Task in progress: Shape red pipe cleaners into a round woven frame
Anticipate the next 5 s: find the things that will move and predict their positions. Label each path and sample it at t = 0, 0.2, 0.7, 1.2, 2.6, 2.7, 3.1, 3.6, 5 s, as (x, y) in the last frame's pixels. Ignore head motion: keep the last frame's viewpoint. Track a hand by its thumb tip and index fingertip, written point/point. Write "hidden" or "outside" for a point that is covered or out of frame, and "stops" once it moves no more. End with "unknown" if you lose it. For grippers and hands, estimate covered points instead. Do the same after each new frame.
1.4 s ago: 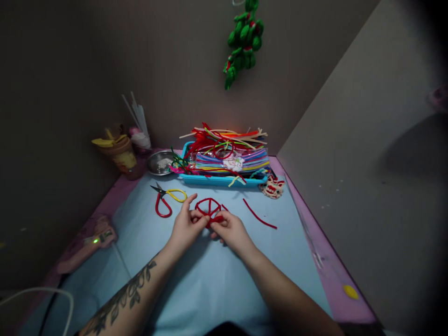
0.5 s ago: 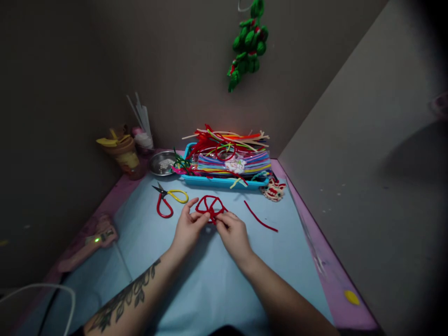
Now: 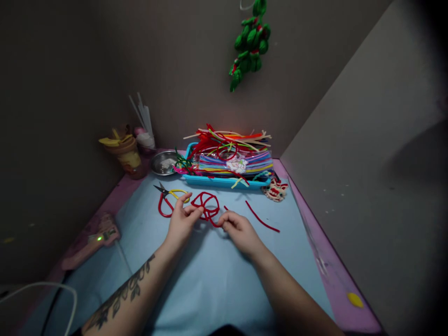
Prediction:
round red pipe cleaner frame: (206, 206) (207, 207) (212, 211) stops
left hand: (203, 207)/(192, 195) (206, 208)/(195, 198) (210, 210)/(201, 202) (213, 214)/(202, 204) (213, 217)/(202, 196) (213, 217)/(202, 197) (212, 210)/(197, 199) stops
right hand: (221, 221)/(216, 225) (218, 218)/(214, 218) (219, 221)/(210, 215) (224, 221)/(211, 217) (217, 216)/(216, 221) (217, 216)/(216, 221) (214, 217)/(213, 221) (214, 216)/(213, 223) (218, 219)/(212, 216)

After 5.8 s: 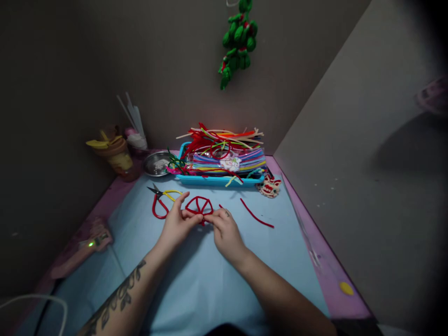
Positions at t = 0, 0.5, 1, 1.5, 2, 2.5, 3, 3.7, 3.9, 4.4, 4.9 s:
round red pipe cleaner frame: (200, 209) (201, 209) (210, 224) (208, 211) (204, 209) (202, 209) (209, 218) (208, 216) (209, 218) (209, 211) (205, 207)
left hand: (205, 214)/(189, 193) (202, 218)/(192, 191) (209, 232)/(204, 199) (200, 213)/(196, 209) (207, 215)/(195, 209) (202, 212)/(192, 207) (209, 217)/(198, 210) (204, 215)/(195, 209) (205, 216)/(198, 209) (202, 212)/(197, 206) (202, 210)/(194, 200)
right hand: (215, 222)/(200, 217) (215, 221)/(205, 220) (218, 218)/(213, 221) (222, 209)/(223, 209) (217, 213)/(217, 212) (217, 218)/(210, 218) (219, 216)/(211, 218) (213, 227)/(203, 228) (215, 223)/(205, 226) (216, 224)/(205, 218) (212, 225)/(202, 224)

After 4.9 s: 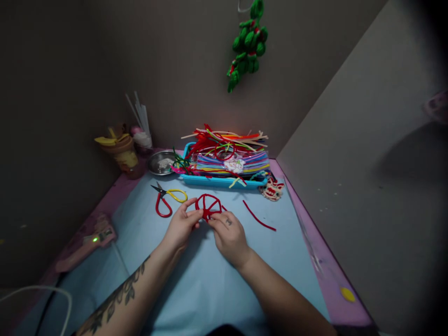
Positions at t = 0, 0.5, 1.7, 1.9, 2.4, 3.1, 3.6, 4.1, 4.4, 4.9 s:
left hand: (206, 209)/(198, 200) (209, 212)/(197, 197) (204, 211)/(200, 206) (205, 210)/(199, 201) (208, 210)/(192, 194) (212, 212)/(195, 198) (215, 220)/(201, 195) (204, 217)/(197, 192) (202, 213)/(193, 198) (210, 210)/(194, 195)
right hand: (216, 225)/(206, 223) (218, 224)/(206, 223) (216, 227)/(205, 227) (217, 226)/(205, 226) (220, 213)/(220, 218) (213, 215)/(213, 215) (216, 214)/(216, 219) (217, 214)/(217, 215) (214, 216)/(213, 214) (212, 219)/(211, 217)

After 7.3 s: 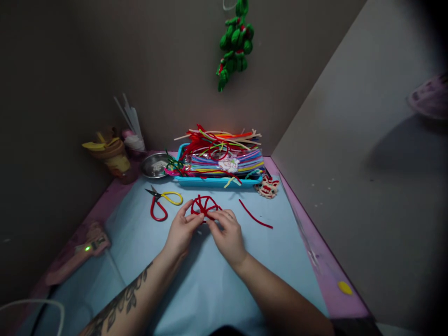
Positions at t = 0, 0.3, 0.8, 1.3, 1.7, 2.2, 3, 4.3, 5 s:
round red pipe cleaner frame: (204, 209) (205, 209) (203, 210) (200, 209) (204, 212) (206, 215) (212, 214) (198, 233) (202, 223)
left hand: (206, 213)/(194, 200) (206, 214)/(193, 201) (205, 214)/(193, 201) (205, 215)/(190, 198) (206, 217)/(193, 200) (208, 219)/(194, 200) (208, 217)/(203, 204) (194, 222)/(200, 209) (195, 212)/(193, 220)
right hand: (210, 220)/(204, 215) (210, 218)/(205, 218) (209, 219)/(204, 218) (212, 217)/(211, 215) (211, 218)/(209, 221) (212, 218)/(210, 225) (225, 210)/(222, 217) (209, 230)/(207, 235) (215, 229)/(209, 232)

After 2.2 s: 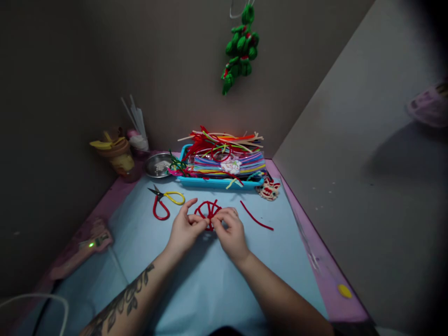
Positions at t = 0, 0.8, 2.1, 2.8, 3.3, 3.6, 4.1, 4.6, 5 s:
round red pipe cleaner frame: (209, 215) (214, 213) (200, 232) (205, 222) (203, 224) (219, 210) (208, 211) (209, 211) (207, 216)
left hand: (210, 218)/(197, 200) (211, 217)/(206, 204) (196, 221)/(203, 209) (198, 212)/(196, 220) (195, 205)/(197, 213) (208, 214)/(199, 200) (206, 213)/(192, 196) (206, 214)/(195, 197) (207, 214)/(198, 200)
right hand: (215, 218)/(212, 224) (227, 210)/(224, 217) (211, 230)/(209, 235) (217, 228)/(211, 231) (217, 220)/(214, 224) (229, 210)/(226, 213) (223, 215)/(222, 211) (222, 216)/(216, 215) (218, 218)/(213, 218)

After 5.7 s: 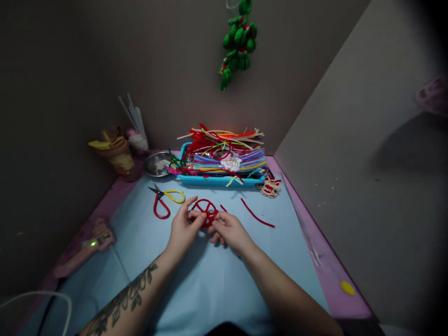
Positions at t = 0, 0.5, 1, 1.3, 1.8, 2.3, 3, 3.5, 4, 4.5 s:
left hand: (207, 213)/(198, 198) (208, 213)/(199, 200) (206, 210)/(196, 199) (207, 211)/(195, 198) (207, 212)/(197, 200) (208, 212)/(197, 198) (213, 220)/(202, 196) (208, 212)/(193, 195) stops
right hand: (209, 222)/(212, 224) (213, 217)/(218, 213) (215, 217)/(210, 213) (216, 219)/(207, 215) (217, 220)/(207, 215) (218, 221)/(207, 217) (220, 215)/(227, 210) (218, 214)/(218, 212) (213, 219)/(210, 223) (214, 218)/(216, 223)

